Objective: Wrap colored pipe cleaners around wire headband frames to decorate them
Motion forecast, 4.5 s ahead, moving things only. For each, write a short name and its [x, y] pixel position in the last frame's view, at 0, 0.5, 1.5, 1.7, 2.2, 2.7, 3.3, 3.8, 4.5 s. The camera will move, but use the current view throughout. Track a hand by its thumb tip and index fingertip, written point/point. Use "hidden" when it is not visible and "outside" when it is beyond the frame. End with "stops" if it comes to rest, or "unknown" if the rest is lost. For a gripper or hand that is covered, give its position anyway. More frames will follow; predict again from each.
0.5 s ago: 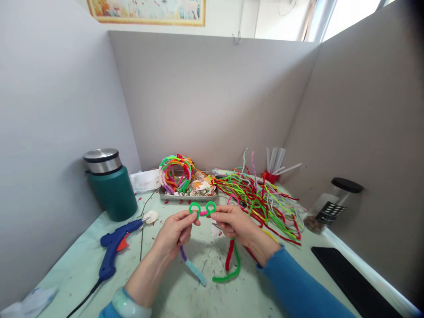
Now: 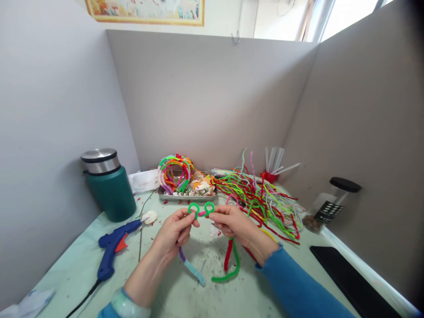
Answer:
multicolored pipe cleaner headband with two green loops: [201, 214] [202, 214] [196, 224] [195, 224] [192, 225] [192, 225] [197, 222] stops
short green pipe cleaner: [236, 272] [236, 272] [236, 272] [236, 272] [236, 272] [236, 272] [236, 272] [235, 263] [232, 202]
left hand: [196, 214]/[194, 216] [200, 214]/[199, 221] [203, 220]/[199, 225] [203, 220]/[197, 225] [200, 223]/[193, 224] [200, 222]/[193, 224] [201, 220]/[198, 228] [202, 220]/[198, 231] [204, 225]/[203, 224]
right hand: [210, 216]/[212, 218] [210, 213]/[210, 213] [204, 224]/[206, 223] [202, 225]/[205, 224] [199, 226]/[201, 224] [199, 226]/[201, 227] [210, 212]/[210, 219] [224, 226]/[227, 225] [210, 218]/[208, 218]

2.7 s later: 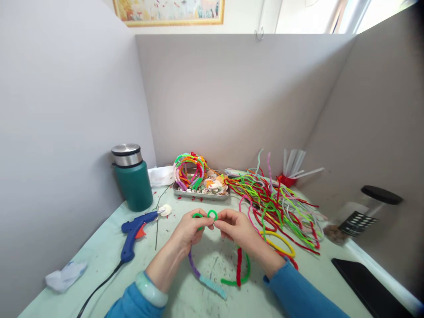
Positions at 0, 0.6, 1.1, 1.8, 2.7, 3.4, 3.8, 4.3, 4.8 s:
multicolored pipe cleaner headband with two green loops: [207, 221] [211, 219] [213, 220] [213, 220] [213, 221] [218, 218] [220, 219] [226, 225] [224, 225]
short green pipe cleaner: [247, 276] [247, 276] [248, 264] [247, 202] stops
left hand: [215, 219]/[208, 220] [216, 217]/[213, 224] [217, 217]/[212, 227] [219, 222]/[218, 221] [220, 218]/[213, 220] [217, 215]/[214, 218] [218, 219]/[216, 220] [225, 223]/[222, 223] [221, 219]/[217, 226]
right hand: [214, 223]/[216, 224] [225, 211]/[224, 217] [237, 226]/[241, 226] [226, 216]/[223, 216] [219, 222]/[221, 223] [223, 214]/[228, 217] [223, 217]/[225, 221] [225, 221]/[225, 223] [223, 222]/[223, 223]

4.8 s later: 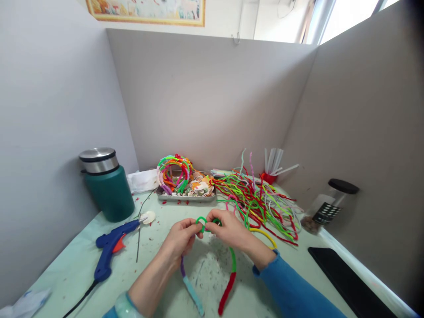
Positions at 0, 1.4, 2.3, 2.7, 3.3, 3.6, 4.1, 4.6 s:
multicolored pipe cleaner headband with two green loops: [209, 228] [196, 228] [196, 227] [196, 227] [205, 225] [209, 230] [208, 233] [197, 222]
left hand: [205, 222]/[201, 229] [203, 224]/[197, 226] [204, 225]/[198, 228] [204, 224]/[198, 230] [200, 219]/[198, 226] [206, 221]/[203, 227] [204, 223]/[199, 231] [195, 220]/[193, 227]

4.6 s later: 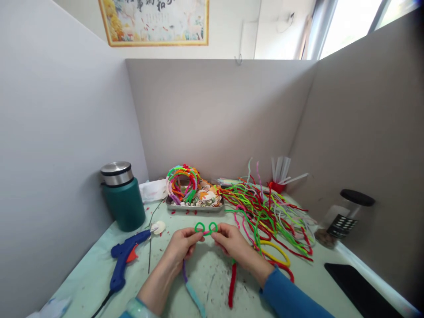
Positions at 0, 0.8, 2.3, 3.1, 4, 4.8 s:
multicolored pipe cleaner headband with two green loops: [207, 233] [208, 232] [205, 224] [204, 226] stops
left hand: [205, 232]/[204, 239] [206, 230]/[204, 238] [199, 225]/[197, 229] [203, 227]/[201, 234] [199, 225]/[196, 228] [202, 228]/[199, 231]
right hand: [211, 234]/[216, 238] [213, 232]/[215, 234] [216, 224]/[216, 232] [216, 224]/[215, 231] [215, 226]/[214, 233] [214, 228]/[213, 229]

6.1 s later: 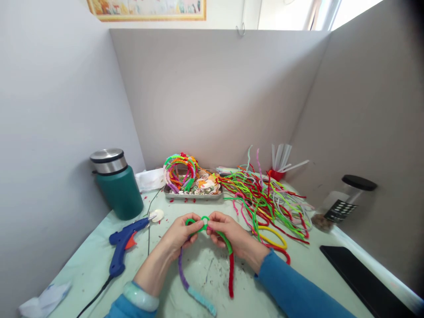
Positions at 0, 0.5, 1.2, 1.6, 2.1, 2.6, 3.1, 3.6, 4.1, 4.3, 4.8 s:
multicolored pipe cleaner headband with two green loops: [199, 226] [210, 225] [213, 229] [208, 223] [206, 224] [200, 227] [210, 202] [206, 191] [209, 193] [209, 194] [203, 205]
left hand: [206, 220]/[202, 224] [205, 216]/[204, 222] [210, 219]/[205, 226] [206, 218]/[203, 224] [208, 221]/[203, 222] [207, 223]/[202, 225] [197, 210]/[200, 212] [198, 209]/[204, 207] [203, 216]/[206, 209] [190, 207]/[188, 194] [198, 208]/[197, 207]
right hand: [208, 224]/[210, 225] [210, 218]/[210, 218] [211, 221]/[213, 221] [213, 226]/[216, 225] [212, 230]/[214, 227] [208, 230]/[212, 233] [220, 206]/[220, 212] [220, 205]/[217, 208] [219, 206]/[218, 215] [221, 205]/[220, 215] [218, 211]/[222, 223]

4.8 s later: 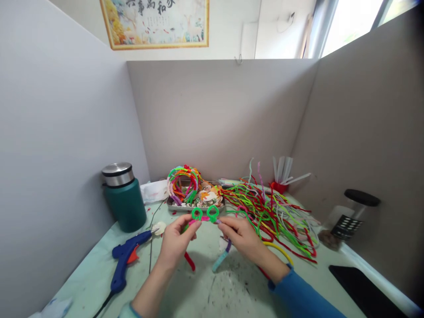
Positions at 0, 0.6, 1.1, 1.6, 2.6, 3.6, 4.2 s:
multicolored pipe cleaner headband with two green loops: [205, 219] [205, 222] [205, 222] [205, 222] [205, 223] [197, 218] [198, 222]
left hand: [201, 222]/[200, 221] [198, 219]/[199, 229] [201, 222]/[198, 233] [202, 224]/[199, 231] [201, 226]/[198, 232] [194, 219]/[191, 226] [195, 221]/[193, 228]
right hand: [220, 225]/[224, 237] [220, 226]/[226, 240] [220, 226]/[226, 240] [219, 227]/[226, 240] [219, 227]/[225, 240] [219, 237]/[218, 240] [204, 220]/[204, 224]

